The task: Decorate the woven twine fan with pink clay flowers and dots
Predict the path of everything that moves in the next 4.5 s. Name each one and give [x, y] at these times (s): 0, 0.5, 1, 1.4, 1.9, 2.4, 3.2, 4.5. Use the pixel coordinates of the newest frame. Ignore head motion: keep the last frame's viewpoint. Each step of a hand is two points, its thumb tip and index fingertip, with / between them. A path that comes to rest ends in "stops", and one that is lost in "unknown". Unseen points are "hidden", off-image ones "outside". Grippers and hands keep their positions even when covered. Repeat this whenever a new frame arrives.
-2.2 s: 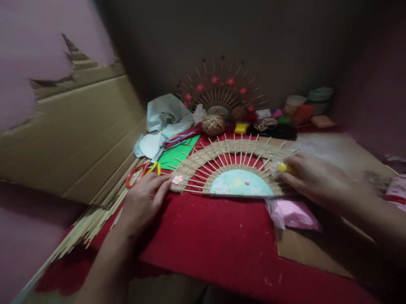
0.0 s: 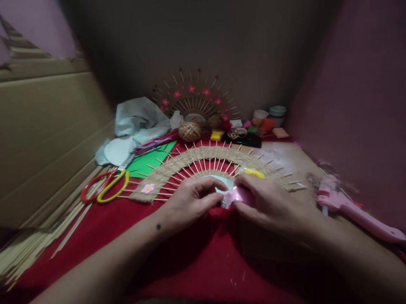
plastic bag of pink clay: [237, 198] [233, 198] [232, 204] [231, 206] [227, 214] [226, 215] stops
small pink clay ball: hidden hidden hidden [205, 176] [204, 171] [205, 172] [195, 163] hidden
left hand: [226, 196]/[230, 197] [224, 200]/[226, 203] [223, 207]/[219, 212] [204, 176]/[202, 180] [206, 171]/[208, 163] [207, 174]/[209, 170] [197, 161]/[195, 166] [199, 163]/[196, 163]
right hand: [240, 201]/[241, 200] [233, 203]/[231, 196] [231, 210]/[230, 202] [236, 211]/[232, 205] [231, 220]/[227, 213] [231, 222]/[229, 217] [231, 225]/[228, 220] [229, 227]/[225, 215]

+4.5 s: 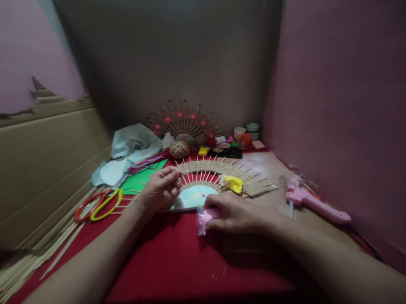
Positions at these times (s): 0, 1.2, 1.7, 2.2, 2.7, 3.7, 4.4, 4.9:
plastic bag of pink clay: [207, 219] [219, 187] [218, 189] [219, 187] [218, 188] [210, 197] [214, 206] [212, 201]
left hand: [183, 173]/[181, 174] [189, 181]/[187, 182] [197, 183]/[196, 185] [184, 177]/[187, 178] [196, 187]/[199, 188] [197, 191]/[200, 193] [205, 203]/[208, 206] [183, 185]/[182, 187]
right hand: [210, 226]/[207, 217] [212, 189]/[217, 183] [210, 192]/[213, 186] [214, 185]/[215, 182] [214, 189]/[214, 183] [212, 202]/[208, 196] [208, 211]/[209, 207] [213, 202]/[210, 202]

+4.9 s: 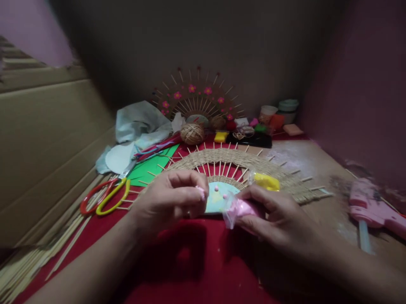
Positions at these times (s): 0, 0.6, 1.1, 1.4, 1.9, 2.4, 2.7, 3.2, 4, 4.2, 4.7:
plastic bag of pink clay: [240, 212] [232, 229] [231, 231] [231, 230] [231, 231] [231, 230] [231, 230] [230, 229] [231, 229] [232, 226] [235, 218]
small pink clay ball: [201, 192] [206, 185] [200, 179] [201, 180] [200, 184] hidden hidden hidden hidden [203, 194] hidden
left hand: [202, 194]/[201, 196] [211, 188]/[207, 183] [204, 173]/[207, 181] [206, 181]/[204, 177] [205, 187]/[206, 180] [201, 181]/[205, 178] [199, 178]/[201, 179] [203, 185]/[205, 182] [207, 190]/[208, 189] [205, 188]/[207, 190] [221, 217]/[230, 215]
right hand: [243, 214]/[239, 213] [237, 235]/[231, 232] [235, 237]/[232, 235] [236, 237]/[234, 237] [236, 237]/[231, 233] [236, 237]/[233, 234] [237, 237]/[233, 234] [237, 236]/[231, 232] [235, 237]/[233, 233] [235, 232]/[232, 228] [235, 223]/[231, 217]

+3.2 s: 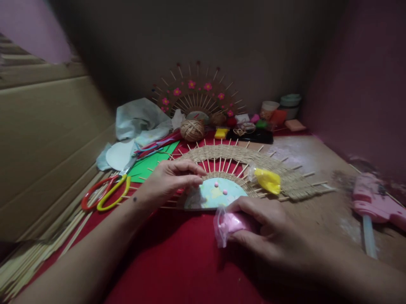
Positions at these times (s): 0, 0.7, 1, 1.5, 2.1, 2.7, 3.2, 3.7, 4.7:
plastic bag of pink clay: [230, 225] [231, 225] [231, 221] [235, 213] [235, 214] [234, 215] [236, 213] stops
small pink clay ball: hidden hidden hidden hidden hidden [208, 195] [206, 189] [223, 210] [210, 189]
left hand: [202, 181]/[204, 178] [206, 186]/[208, 185] [204, 184]/[206, 185] [220, 212]/[230, 210] [225, 217]/[226, 223] [210, 196]/[215, 196] [207, 193]/[213, 192] [222, 212]/[225, 213] [208, 194]/[218, 188]
right hand: [236, 232]/[231, 227] [235, 232]/[232, 228] [235, 227]/[231, 223] [235, 219]/[230, 212] [235, 219]/[231, 215] [238, 217]/[234, 217] [239, 217]/[235, 216] stops

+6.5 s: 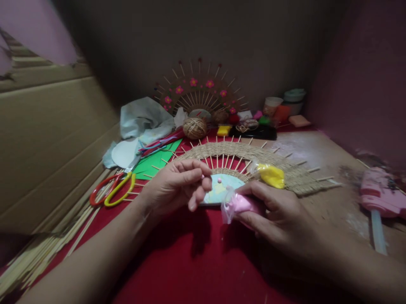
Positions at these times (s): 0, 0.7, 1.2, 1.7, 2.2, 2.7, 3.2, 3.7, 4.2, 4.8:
plastic bag of pink clay: [240, 205] [256, 188] [252, 192] [244, 200] [242, 210] [245, 200] [240, 210] [239, 210] [238, 216] [229, 229]
small pink clay ball: [202, 175] hidden hidden hidden hidden hidden hidden [216, 190] stops
small pink clay ball: hidden hidden hidden hidden hidden [209, 201] [209, 183] [204, 181] [209, 177] [197, 166]
left hand: [205, 173]/[209, 175] [215, 187]/[225, 185] [218, 190]/[223, 188] [227, 199]/[235, 196] [235, 209]/[239, 208] [220, 207]/[212, 213] [213, 187]/[207, 189] [207, 176]/[211, 184] [212, 179]/[218, 173] [202, 170]/[205, 162]
right hand: [243, 208]/[238, 206] [245, 188]/[247, 182] [245, 193]/[247, 188] [242, 201]/[238, 196] [238, 215]/[236, 208] [244, 204]/[240, 202] [243, 211]/[240, 211] [243, 212]/[239, 212] [243, 220]/[237, 218] [236, 233]/[226, 229]

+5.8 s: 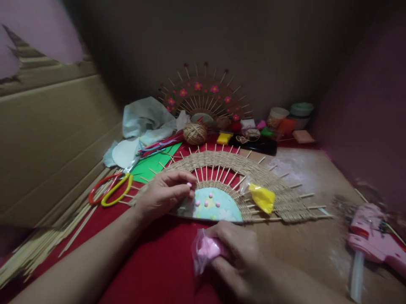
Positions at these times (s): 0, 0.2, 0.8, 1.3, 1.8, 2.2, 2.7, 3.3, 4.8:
plastic bag of pink clay: [209, 250] [215, 242] [264, 242] [227, 255] stops
small pink clay ball: [189, 185] [189, 188] [197, 234] [142, 166] hidden hidden hidden hidden hidden
left hand: [192, 189]/[195, 183] [193, 191]/[193, 187] [199, 235]/[209, 237] [146, 171]/[150, 170] [156, 183]/[161, 182] [158, 183]/[162, 185] [160, 182]/[164, 184] [162, 179]/[163, 180] [156, 191]/[159, 192]
right hand: [217, 256]/[208, 252] [222, 247]/[213, 246] [275, 256]/[265, 235] [201, 235]/[198, 223] [201, 193]/[197, 193] [205, 196]/[201, 197] [201, 199]/[202, 198] [204, 198]/[204, 198] [207, 200]/[205, 198]

